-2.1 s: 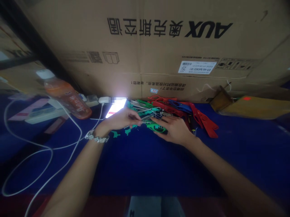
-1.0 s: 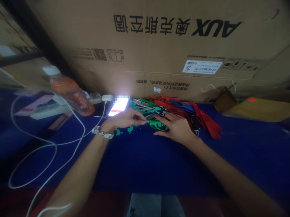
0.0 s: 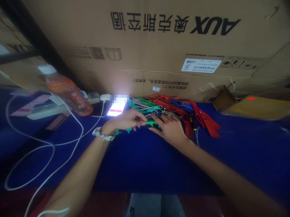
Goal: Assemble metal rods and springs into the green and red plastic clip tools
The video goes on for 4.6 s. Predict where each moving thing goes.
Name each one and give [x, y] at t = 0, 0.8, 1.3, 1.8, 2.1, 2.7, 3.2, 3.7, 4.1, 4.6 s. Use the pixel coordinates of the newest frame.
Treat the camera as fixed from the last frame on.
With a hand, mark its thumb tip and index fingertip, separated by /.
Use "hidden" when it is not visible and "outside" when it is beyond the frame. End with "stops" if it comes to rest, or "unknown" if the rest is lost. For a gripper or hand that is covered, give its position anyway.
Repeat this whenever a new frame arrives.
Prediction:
green plastic tool with metal rod: [153, 124] [153, 121] [154, 122] [156, 122] [158, 123] [163, 115] [162, 117] [163, 115] [160, 116] [159, 118]
left hand: [148, 125]/[147, 125] [148, 124]/[147, 124] [149, 124]/[148, 124] [150, 122]/[149, 121] [149, 121]/[148, 120] [160, 111]/[158, 110] [165, 114]/[162, 109] [164, 117]/[165, 106] [155, 104]/[156, 108] [151, 108]/[151, 109]
right hand: [150, 128]/[152, 115] [150, 126]/[150, 113] [150, 124]/[150, 113] [155, 125]/[157, 117] [163, 128]/[164, 129] [162, 120]/[165, 124] [163, 120]/[162, 123] [161, 118]/[160, 122] [157, 126]/[161, 121] [160, 126]/[162, 117]

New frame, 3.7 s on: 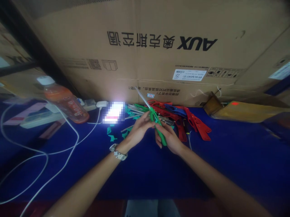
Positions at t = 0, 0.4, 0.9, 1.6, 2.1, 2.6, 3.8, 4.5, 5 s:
green plastic tool with metal rod: [156, 121] [153, 122] [153, 124] [155, 124] [152, 129] stops
left hand: [157, 123]/[158, 113] [148, 111]/[150, 115] [145, 114]/[146, 116] [139, 118]/[133, 122] [144, 126]/[145, 128] [143, 124]/[144, 125] [140, 131]/[139, 132] [140, 132]/[139, 130] [142, 128]/[137, 130]
right hand: [155, 124]/[154, 128] [151, 131]/[155, 126] [155, 132]/[157, 123] [156, 132]/[160, 125] [154, 136]/[157, 128] stops

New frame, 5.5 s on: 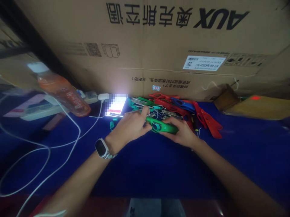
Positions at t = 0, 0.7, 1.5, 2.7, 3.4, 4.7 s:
left hand: [147, 122]/[147, 115] [147, 120]/[150, 110] [146, 121]/[145, 121] [146, 125]/[146, 124] [146, 127]/[146, 127] [146, 129]/[146, 128]

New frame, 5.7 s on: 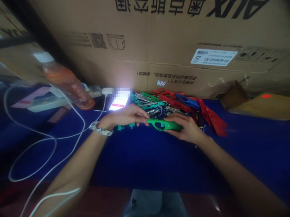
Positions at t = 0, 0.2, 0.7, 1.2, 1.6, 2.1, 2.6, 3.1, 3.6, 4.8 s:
green plastic tool with metal rod: [160, 124] [159, 123] [157, 124] [156, 124] [158, 122] stops
left hand: [147, 122]/[150, 123] [146, 122]/[149, 122] [145, 122]/[148, 122] [143, 124]/[146, 125] [148, 122]/[147, 120] [149, 120]/[149, 118] [147, 118]/[149, 118] [150, 119]/[151, 117] [150, 119]/[152, 114] [152, 120]/[153, 119]
right hand: [165, 130]/[163, 120] [165, 128]/[162, 120] [164, 129]/[161, 120] [163, 129]/[161, 122] [164, 125]/[163, 121] stops

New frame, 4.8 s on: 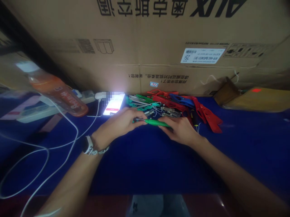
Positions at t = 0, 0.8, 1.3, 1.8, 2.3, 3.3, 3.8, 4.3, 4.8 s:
green plastic tool with metal rod: [153, 122] [155, 126] [168, 131] [165, 131] [156, 124] [104, 154] [83, 180] [84, 183] [136, 120]
small green plastic collar: hidden hidden hidden hidden hidden hidden hidden [123, 108] [179, 99]
left hand: [146, 123]/[147, 121] [150, 126]/[151, 123] [149, 108]/[144, 108] [162, 112]/[158, 117] [155, 107]/[156, 112] [109, 129]/[114, 137] [90, 146]/[95, 153] [97, 146]/[103, 156] [142, 119]/[141, 123]
right hand: [160, 126]/[157, 121] [151, 129]/[153, 128] [156, 117]/[160, 123] [151, 122]/[155, 121] [152, 121]/[151, 124] [151, 122]/[152, 130] [108, 123]/[114, 122] [118, 104]/[122, 111] [181, 91]/[180, 99]

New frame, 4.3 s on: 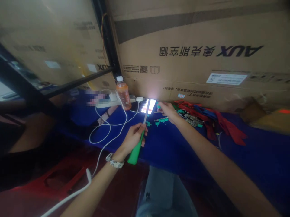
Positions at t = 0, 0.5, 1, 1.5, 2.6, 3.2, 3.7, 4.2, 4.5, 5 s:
green plastic tool with metal rod: [139, 142] [167, 117] [168, 119] [166, 120] [174, 121] [171, 119] [174, 116] [177, 115] [178, 112] [178, 112]
small green plastic collar: [159, 107] [203, 106] [196, 110] [193, 107] hidden hidden hidden hidden hidden hidden
left hand: [149, 123]/[147, 131] [172, 117]/[170, 120] [173, 120]/[170, 123] [172, 120]/[169, 124] [175, 121]/[173, 123] [173, 124]/[174, 108] [177, 103]/[178, 102] unknown
right hand: [157, 104]/[158, 109] [205, 100]/[204, 107] [199, 106]/[198, 109] [193, 104]/[196, 110] [183, 113]/[185, 116] [172, 112]/[172, 116] [182, 104]/[180, 110] [177, 114]/[182, 105] [174, 117]/[173, 116] [175, 117]/[175, 121]

